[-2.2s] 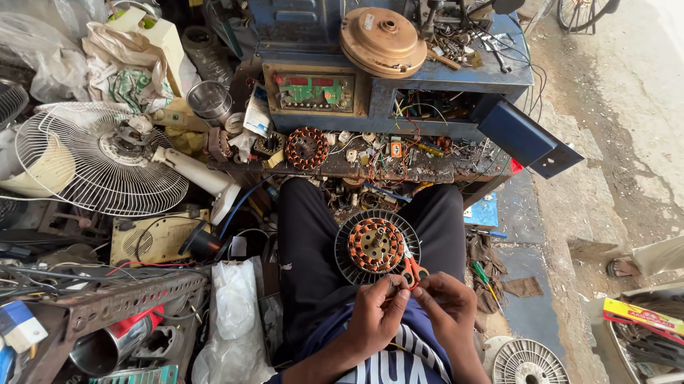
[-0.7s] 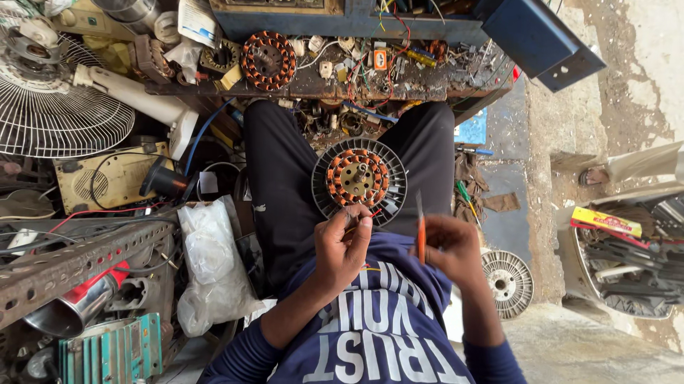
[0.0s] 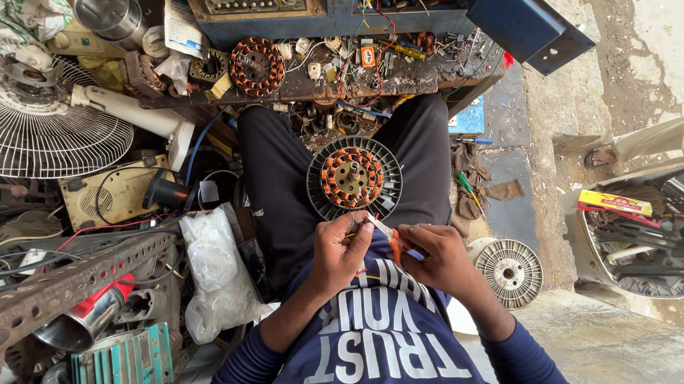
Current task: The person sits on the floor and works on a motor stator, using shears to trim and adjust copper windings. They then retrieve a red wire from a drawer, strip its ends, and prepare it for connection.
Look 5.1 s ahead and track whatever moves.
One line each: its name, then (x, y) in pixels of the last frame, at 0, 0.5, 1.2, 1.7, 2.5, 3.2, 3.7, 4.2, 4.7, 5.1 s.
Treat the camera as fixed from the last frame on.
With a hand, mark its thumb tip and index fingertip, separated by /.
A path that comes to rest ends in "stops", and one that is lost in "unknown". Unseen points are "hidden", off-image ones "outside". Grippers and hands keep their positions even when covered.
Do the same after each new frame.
orange-handled scissors: (392, 239) (388, 246) (414, 230) (388, 240) (392, 239) (416, 202) (398, 189) (390, 191) stops
bunch of red, yellow and black wires: (357, 229) (357, 234) (354, 221) (351, 216) (355, 232) (349, 229) (350, 227) (359, 229) (361, 241) (360, 238)
left hand: (369, 224)/(377, 224) (372, 225)/(381, 229) (359, 217)/(367, 225) (356, 216)/(362, 208) (372, 224)/(378, 227) (360, 220)/(368, 223) (357, 220)/(365, 224) (368, 224)/(374, 232) (382, 236)/(386, 242) (374, 231)/(380, 240)
right hand: (402, 252)/(395, 230) (397, 261)/(390, 227) (401, 247)/(411, 227) (391, 262)/(388, 232) (402, 257)/(394, 233) (405, 216)/(411, 200) (392, 207)/(394, 194) (375, 226)/(383, 219) (480, 185)/(475, 191) (442, 216)/(445, 202)

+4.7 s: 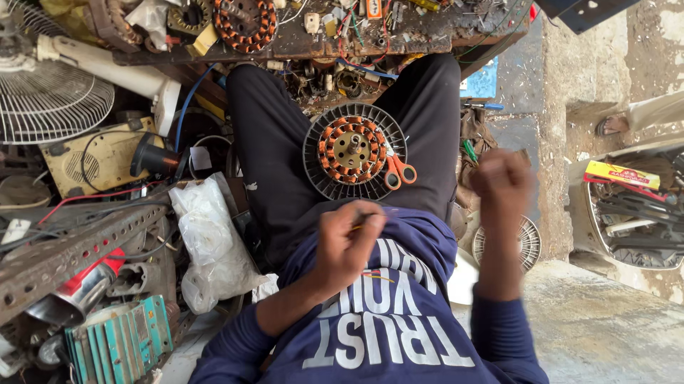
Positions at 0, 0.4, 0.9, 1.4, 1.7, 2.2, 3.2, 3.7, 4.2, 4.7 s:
bunch of red, yellow and black wires: (359, 223) (358, 219) (358, 240) (374, 211) (375, 211) (378, 217) (386, 220) (383, 223) (388, 225) (391, 227)
left hand: (382, 218)/(386, 224) (373, 213)/(380, 222) (363, 202)/(372, 207) (369, 207)/(376, 213) (368, 208)/(374, 214) (374, 213)/(381, 218) (381, 222)/(381, 213) (385, 221)/(384, 220) stops
right hand: (489, 162)/(483, 168) (446, 195)/(451, 180) (385, 224)/(393, 207) (382, 216)/(384, 213) (385, 218)/(390, 211) (384, 214)/(390, 209) (388, 224)/(390, 221) (385, 226)/(392, 217) (403, 223)/(401, 215) (402, 228)/(397, 229)

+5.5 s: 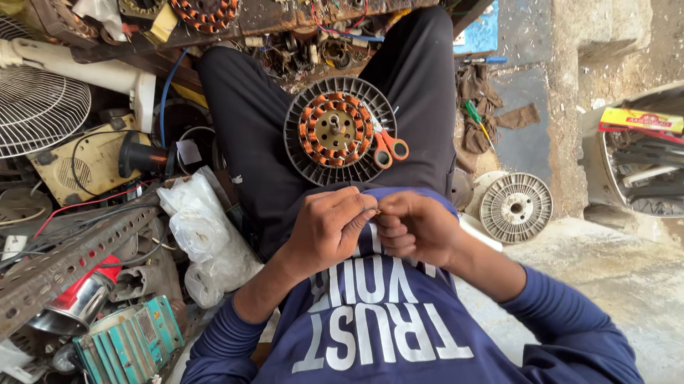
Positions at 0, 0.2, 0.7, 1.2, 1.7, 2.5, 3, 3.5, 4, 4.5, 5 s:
bunch of red, yellow and black wires: (377, 212) (379, 212) (375, 211) (376, 206) (366, 188) (362, 136) (359, 143) (346, 187) (385, 187) (390, 179) (393, 179)
left hand: (375, 206)/(369, 207) (375, 207)/(371, 204) (372, 205)/(367, 204) (372, 203)/(365, 202) (335, 201)/(333, 201) (352, 109)/(340, 106) (329, 105)/(316, 111) (309, 223)/(305, 213) (386, 189)/(390, 191) (361, 198)/(360, 197) (360, 197)/(354, 191)
right hand: (383, 211)/(387, 225) (395, 216)/(395, 215) (383, 216)/(386, 210) (391, 210)/(385, 212) (401, 179)/(407, 179) (368, 162)/(362, 163) (367, 152)/(367, 153) (401, 152)/(400, 152) (399, 184)/(400, 177) (433, 153)/(428, 156) (453, 138)/(454, 140)

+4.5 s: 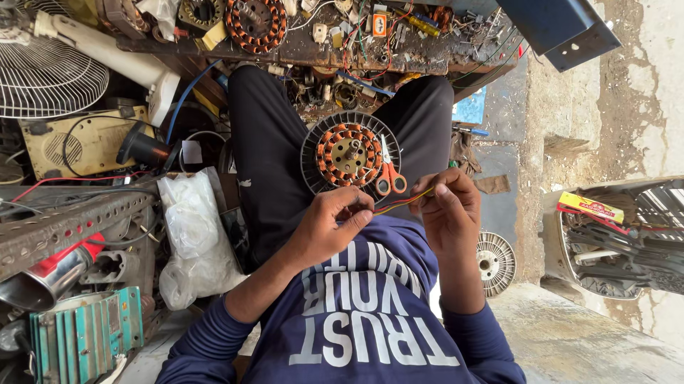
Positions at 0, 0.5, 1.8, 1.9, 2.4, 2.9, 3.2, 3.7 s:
bunch of red, yellow and black wires: (400, 203) (401, 204) (375, 222) (377, 228) (388, 238) stops
left hand: (371, 214)/(370, 214) (369, 214)/(364, 209) (361, 220)/(358, 221) (360, 223)/(358, 227) (334, 193)/(325, 191) (383, 235)/(370, 232) (381, 232)/(378, 229) (384, 237)/(385, 231)
right hand: (442, 187)/(436, 189) (459, 178)/(460, 180) (373, 227)/(377, 221) (375, 233)/(383, 234) (399, 245)/(406, 263) (387, 237)/(395, 244) (386, 237)/(397, 247) (402, 235)/(407, 256)

